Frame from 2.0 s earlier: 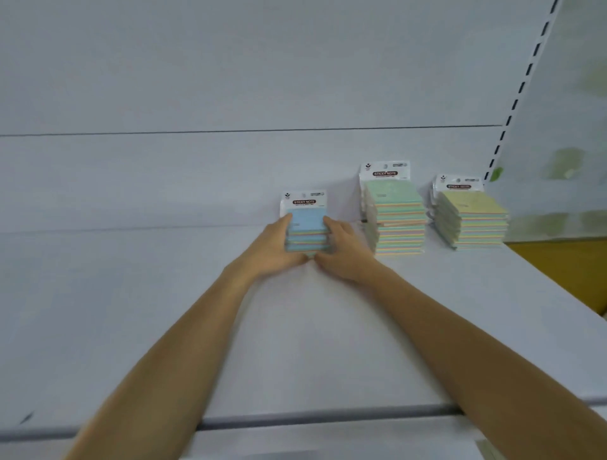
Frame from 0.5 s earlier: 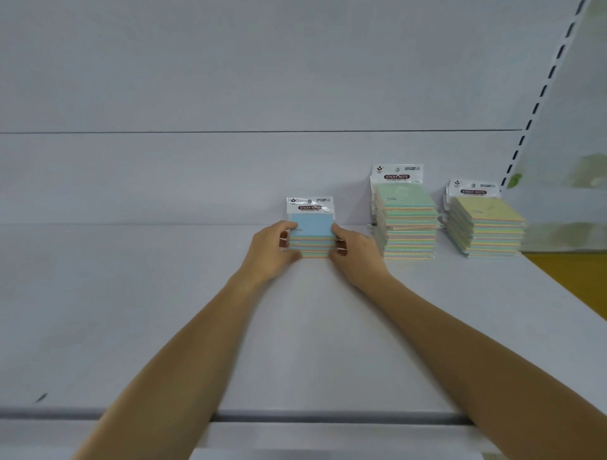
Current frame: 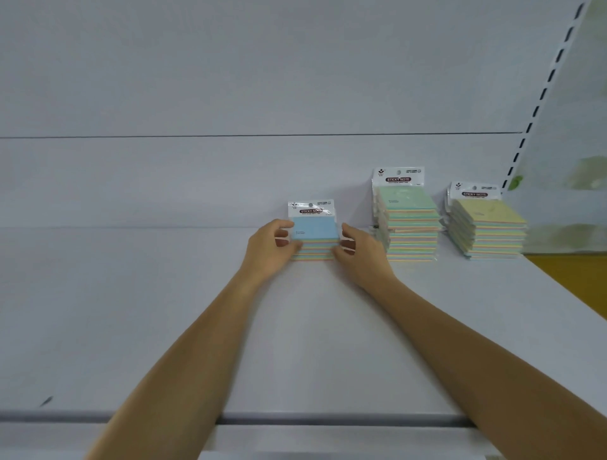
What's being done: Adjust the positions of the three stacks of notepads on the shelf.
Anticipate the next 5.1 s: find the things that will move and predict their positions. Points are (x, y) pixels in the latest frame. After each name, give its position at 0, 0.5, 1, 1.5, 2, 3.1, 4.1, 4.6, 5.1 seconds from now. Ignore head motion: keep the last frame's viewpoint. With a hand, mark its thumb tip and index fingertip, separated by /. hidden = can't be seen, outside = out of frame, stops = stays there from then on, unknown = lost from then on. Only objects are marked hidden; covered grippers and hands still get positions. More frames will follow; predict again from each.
green-topped sticky note stack: (407, 219) (407, 219) (407, 219) (419, 217) (417, 217) (412, 219) (402, 221) stops
left hand: (301, 243)/(293, 225) (297, 247)/(295, 231) (290, 225)/(285, 206) (415, 223)/(391, 195) (396, 216)/(389, 198) (395, 233)/(383, 215) (399, 258)/(383, 241) (396, 238)/(380, 228) (398, 235)/(378, 226)
right hand: (336, 245)/(334, 231) (340, 247)/(340, 241) (371, 201)/(373, 176) (441, 215)/(440, 197) (441, 219)/(439, 197) (439, 234)/(435, 216) (433, 254)/(427, 235) (434, 247)/(428, 233) (432, 238)/(431, 230)

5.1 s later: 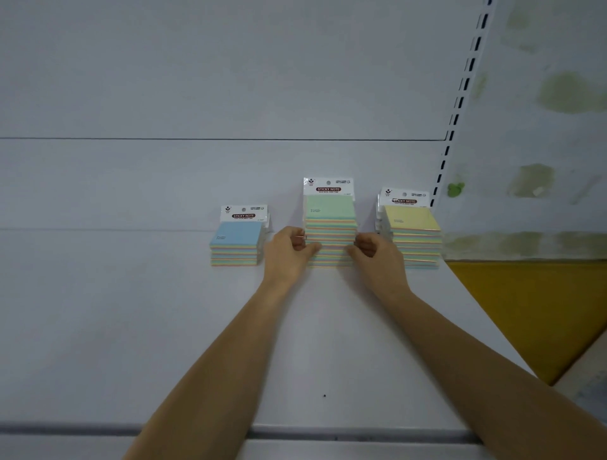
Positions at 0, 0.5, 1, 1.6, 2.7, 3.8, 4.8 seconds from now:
left hand: (317, 241)/(302, 231) (317, 244)/(302, 225) (304, 224)/(300, 210) (359, 228)/(361, 208) (406, 264)/(393, 249) (403, 238)/(389, 221) (404, 245)/(384, 229)
right hand: (349, 244)/(352, 237) (350, 239)/(357, 225) (354, 229)/(352, 215) (448, 203)/(449, 179) (440, 262)/(428, 253) (445, 245)/(436, 234) (437, 260)/(437, 243)

